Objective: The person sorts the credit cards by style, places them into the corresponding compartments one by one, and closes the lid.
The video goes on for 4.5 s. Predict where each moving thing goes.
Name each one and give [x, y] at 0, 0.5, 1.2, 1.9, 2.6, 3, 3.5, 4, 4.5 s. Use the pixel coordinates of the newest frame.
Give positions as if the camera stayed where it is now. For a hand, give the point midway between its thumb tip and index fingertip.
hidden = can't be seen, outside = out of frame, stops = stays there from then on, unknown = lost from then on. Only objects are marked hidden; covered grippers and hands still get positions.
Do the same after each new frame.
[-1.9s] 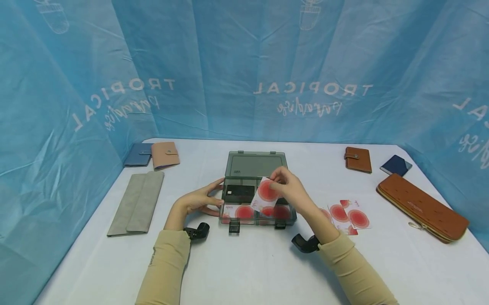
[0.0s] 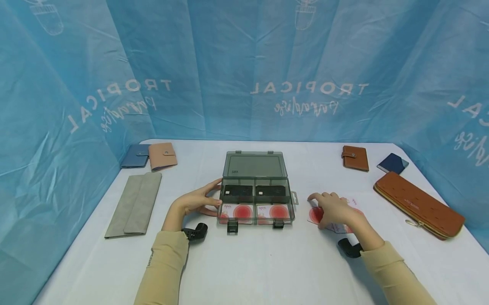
red and white card: [319, 218] [317, 207] [296, 185] [275, 209] stops
red and white card: [339, 211] [339, 211] [339, 211] [339, 211] [339, 211] [339, 211] [338, 205] [321, 201] [306, 182]
right hand: [306, 213] [301, 195] [297, 173] [275, 200] [276, 207] [288, 201] [328, 205] [308, 195] [308, 172]

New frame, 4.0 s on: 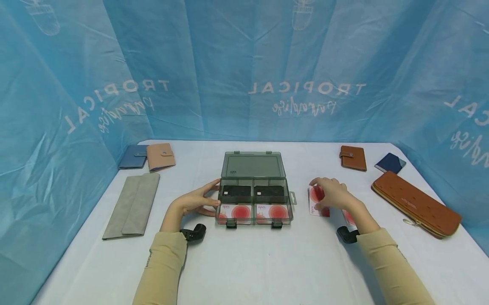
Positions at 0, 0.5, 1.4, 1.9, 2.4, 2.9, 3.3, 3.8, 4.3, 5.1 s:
red and white card: [319, 200] [304, 182] [238, 210] stops
red and white card: [349, 217] [349, 217] [349, 217] [349, 217] [349, 217] [350, 211] [333, 204] [316, 193] [274, 195] [272, 211]
right hand: [306, 195] [306, 172] [241, 203] [243, 206] [295, 195] [343, 208] [330, 204] [310, 187] [272, 186] [273, 178]

